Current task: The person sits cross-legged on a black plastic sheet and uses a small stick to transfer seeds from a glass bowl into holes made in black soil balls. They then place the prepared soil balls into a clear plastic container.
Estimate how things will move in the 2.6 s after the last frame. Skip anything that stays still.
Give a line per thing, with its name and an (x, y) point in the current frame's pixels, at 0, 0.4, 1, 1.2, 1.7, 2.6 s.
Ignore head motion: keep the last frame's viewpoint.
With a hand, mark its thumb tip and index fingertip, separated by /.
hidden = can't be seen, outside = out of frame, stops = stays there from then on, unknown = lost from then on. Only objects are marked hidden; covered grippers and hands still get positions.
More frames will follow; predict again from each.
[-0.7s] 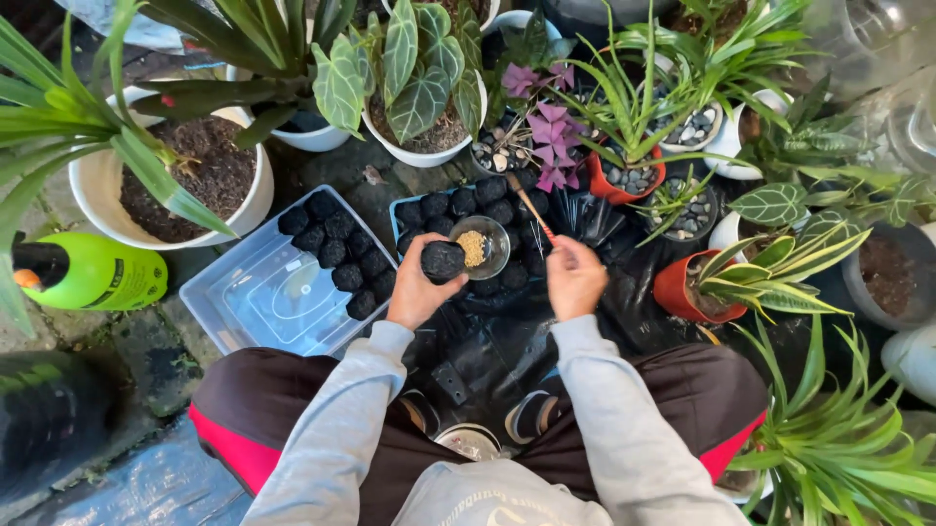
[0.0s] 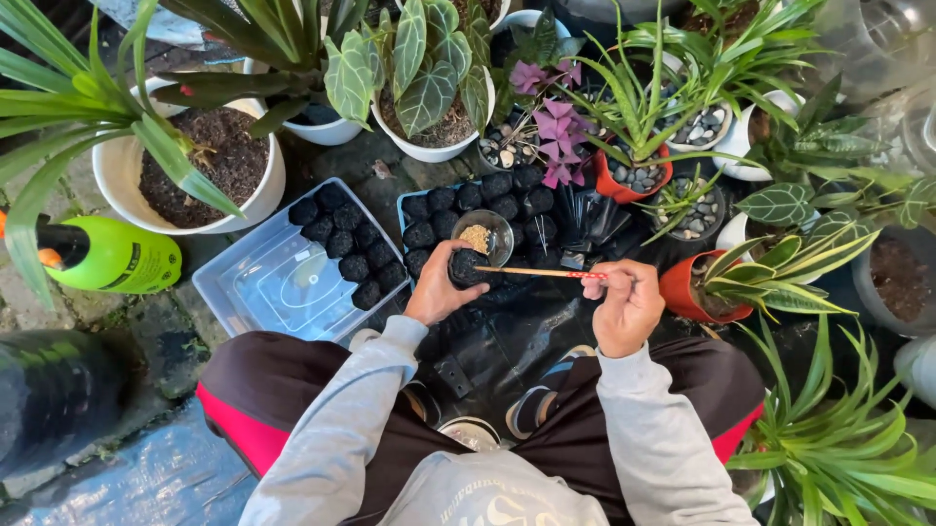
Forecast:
thin wooden stick with red end: (544, 273) (535, 279) (533, 285) stops
right hand: (622, 265)/(602, 272) (565, 279)/(570, 271) (549, 287)/(540, 286) stops

